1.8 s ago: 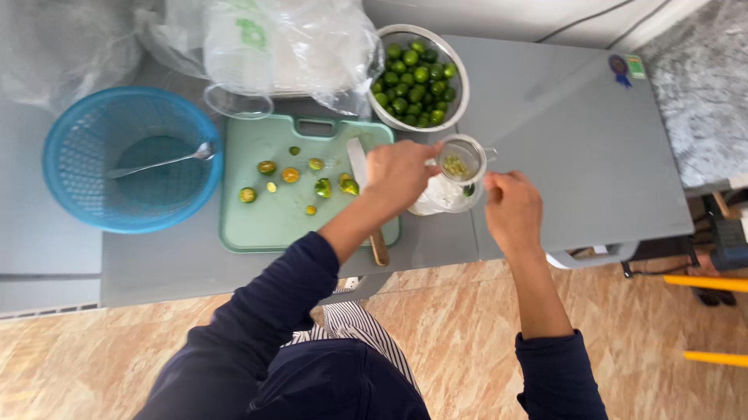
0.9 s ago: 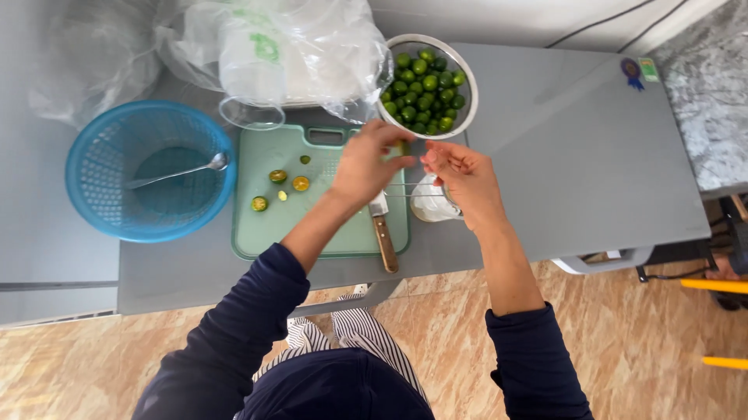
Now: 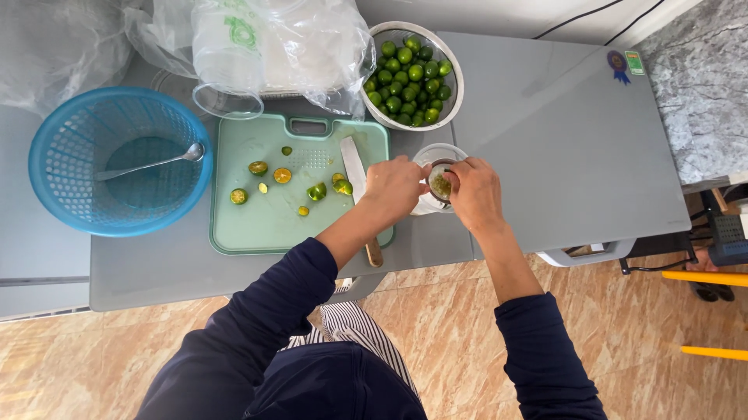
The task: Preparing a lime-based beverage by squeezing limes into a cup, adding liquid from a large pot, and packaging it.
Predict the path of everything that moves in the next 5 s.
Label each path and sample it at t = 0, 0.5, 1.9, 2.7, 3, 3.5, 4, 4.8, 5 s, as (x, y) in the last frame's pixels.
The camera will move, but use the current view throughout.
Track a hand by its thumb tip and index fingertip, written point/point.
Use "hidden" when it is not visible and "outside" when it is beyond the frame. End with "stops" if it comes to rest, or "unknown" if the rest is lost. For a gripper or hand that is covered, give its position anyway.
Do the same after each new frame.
small metal strainer: (441, 182) (444, 183) (414, 180) (442, 174) (443, 177) (450, 157) (438, 179) (432, 187) (432, 187)
cut lime half: (448, 176) (460, 185) hidden hidden hidden hidden hidden hidden hidden
cut lime half with orange flesh: (282, 175) (282, 175) (399, 148) (448, 172) (454, 175) (477, 186) hidden hidden hidden
cut lime half: (257, 168) (257, 168) (257, 168) (257, 168) (257, 168) (257, 168) (257, 168) (403, 142) (445, 152)
left hand: (426, 188)/(429, 171) (425, 184)/(426, 174) (402, 163)/(401, 137) (425, 186)/(431, 169) (423, 179)/(428, 175) (426, 167)/(429, 154) (376, 150)/(381, 141) (407, 156)/(403, 127) (443, 171)/(450, 136)
right hand: (450, 174)/(451, 172) (469, 200)/(463, 191) (407, 151)/(403, 141) (451, 172)/(450, 168) (462, 187)/(458, 180) (480, 184)/(479, 182) (458, 160)/(459, 151) (411, 145)/(406, 132) (452, 157)/(447, 145)

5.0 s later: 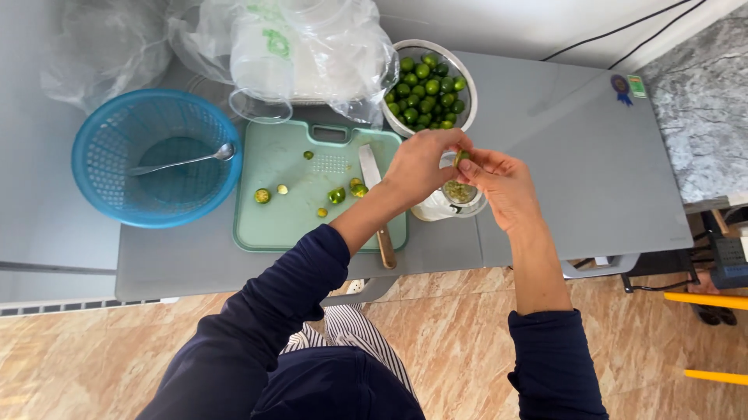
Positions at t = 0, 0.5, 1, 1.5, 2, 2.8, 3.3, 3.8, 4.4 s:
small metal strainer: (457, 189) (453, 186) (455, 189) (452, 189) (456, 189) (451, 186) (409, 183) (409, 183) (454, 186)
cut lime half: (460, 157) (458, 178) (464, 181) (461, 183) (476, 195) hidden hidden hidden hidden
cut lime half: (262, 196) (262, 196) (262, 196) (262, 196) (262, 196) (262, 196) (366, 183) (463, 172) (459, 178)
left hand: (458, 176)/(465, 143) (433, 195)/(438, 184) (433, 193)/(437, 187) (432, 194)/(437, 187) (432, 194)/(440, 187) (363, 159)/(377, 143) (320, 175)/(316, 148) (437, 190)/(448, 152) (432, 192)/(436, 181)
right hand: (466, 163)/(461, 152) (459, 182)/(462, 175) (466, 181)/(466, 176) (463, 182)/(468, 181) (483, 205)/(477, 200) (461, 162)/(466, 164) (407, 153)/(403, 147) (458, 178)/(460, 162) (458, 182)/(463, 179)

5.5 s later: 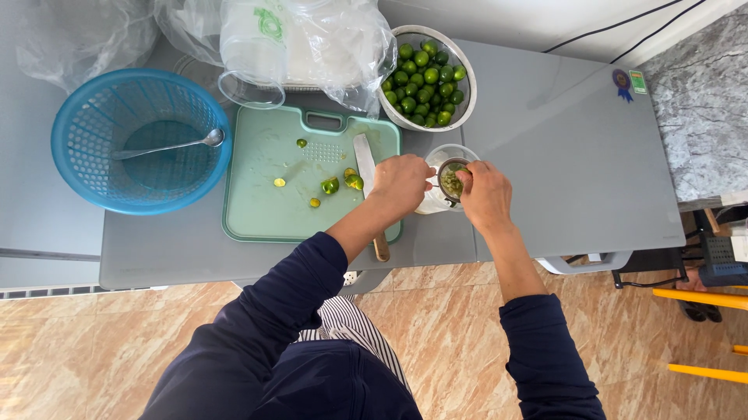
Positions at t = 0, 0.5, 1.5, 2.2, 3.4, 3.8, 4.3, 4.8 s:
small metal strainer: (451, 180) (451, 179) (452, 177) (451, 176) (381, 137) (313, 162) stops
cut lime half: (460, 171) (460, 174) (462, 188) (481, 177) (432, 147) (348, 179) hidden hidden
left hand: (426, 185)/(432, 175) (427, 185)/(432, 176) (425, 181)/(434, 173) (422, 181)/(430, 170) (351, 171)/(353, 142) (295, 197)/(292, 171) (33, 184)/(29, 161) unknown
right hand: (462, 172)/(467, 173) (463, 179)/(468, 177) (463, 192)/(464, 192) (487, 167)/(487, 165) (435, 150)/(437, 137) (339, 181)/(344, 171) (118, 135)/(107, 109) unknown

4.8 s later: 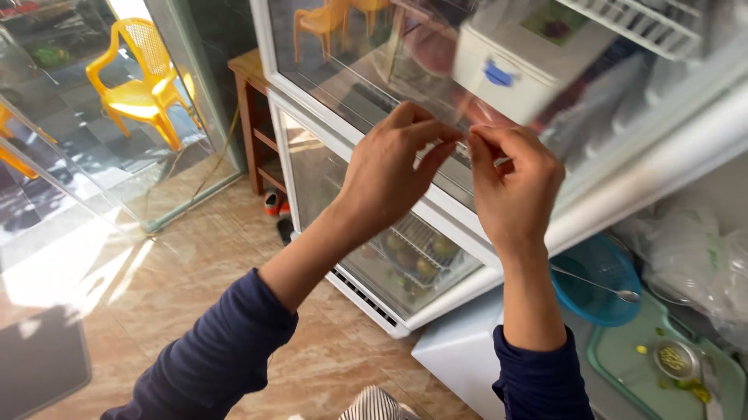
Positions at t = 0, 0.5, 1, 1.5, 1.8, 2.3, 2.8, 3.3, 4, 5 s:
lower glass fridge door: (374, 228) (374, 228) (374, 228) (371, 227) (360, 245) (375, 329) outside stops
open steel pot of dark liquid: hidden hidden hidden hidden (318, 133) (318, 133) (318, 133) hidden hidden (316, 153)
left hand: (451, 149)/(460, 135) (276, 29)/(283, 20) (266, 99)/(273, 92) (283, 111)/(291, 85) (215, 140)/(230, 137) (242, 255)/(260, 261) (334, 184)/(339, 180) (369, 158)/(364, 156) (352, 153)/(353, 157) (272, 175)/(271, 175)
right hand: (472, 136)/(476, 127) (288, 44)/(291, 42) (266, 110)/(264, 93) (269, 102)/(275, 85) (244, 149)/(249, 148) (272, 299)/(315, 307) (345, 219)/(369, 214) (404, 152)/(414, 150) (414, 139)/(420, 134) (413, 179)/(419, 178)

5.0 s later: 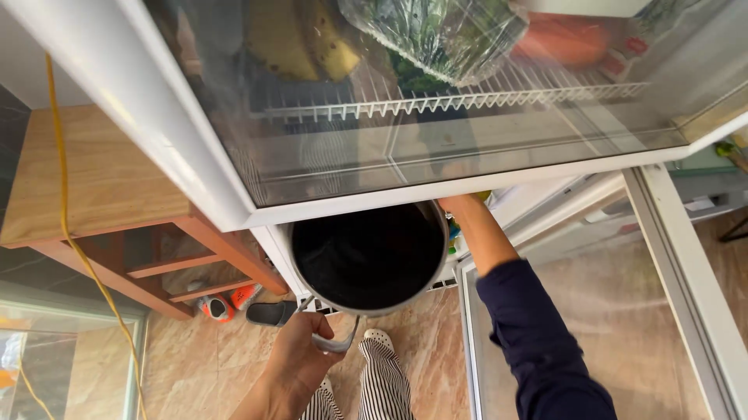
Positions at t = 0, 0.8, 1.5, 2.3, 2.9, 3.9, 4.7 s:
open steel pot of dark liquid: (368, 254) (264, 378) (85, 207) (116, 140) (148, 155) (109, 180) (109, 180)
left hand: (322, 325)/(318, 325) (143, 361)/(127, 363) outside outside (12, 126)/(0, 126) (217, 276)/(229, 274) (461, 169)/(460, 175)
right hand: (429, 172)/(426, 164) (392, 376)/(406, 328) (184, 204)/(228, 176) (187, 118)/(211, 110) (200, 140)/(246, 131) (279, 313)/(299, 250) (452, 207)/(449, 198)

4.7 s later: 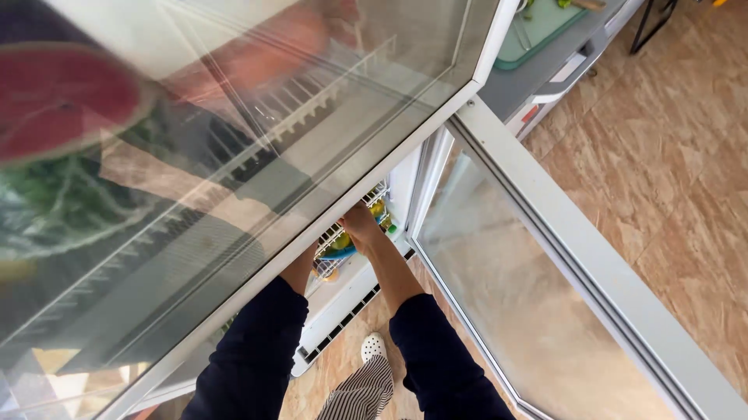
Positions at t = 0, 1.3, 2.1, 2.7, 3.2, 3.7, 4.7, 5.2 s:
steel pot with glass Oster lid: hidden (287, 256) (300, 275) (379, 388) outside outside outside outside
left hand: (311, 171)/(314, 176) (201, 319)/(208, 330) (213, 326)/(217, 335) (269, 419)/outside outside outside outside outside
right hand: (329, 208)/(324, 199) (313, 176)/(313, 170) (344, 185)/(342, 187) (457, 332)/(468, 334) outside outside outside outside

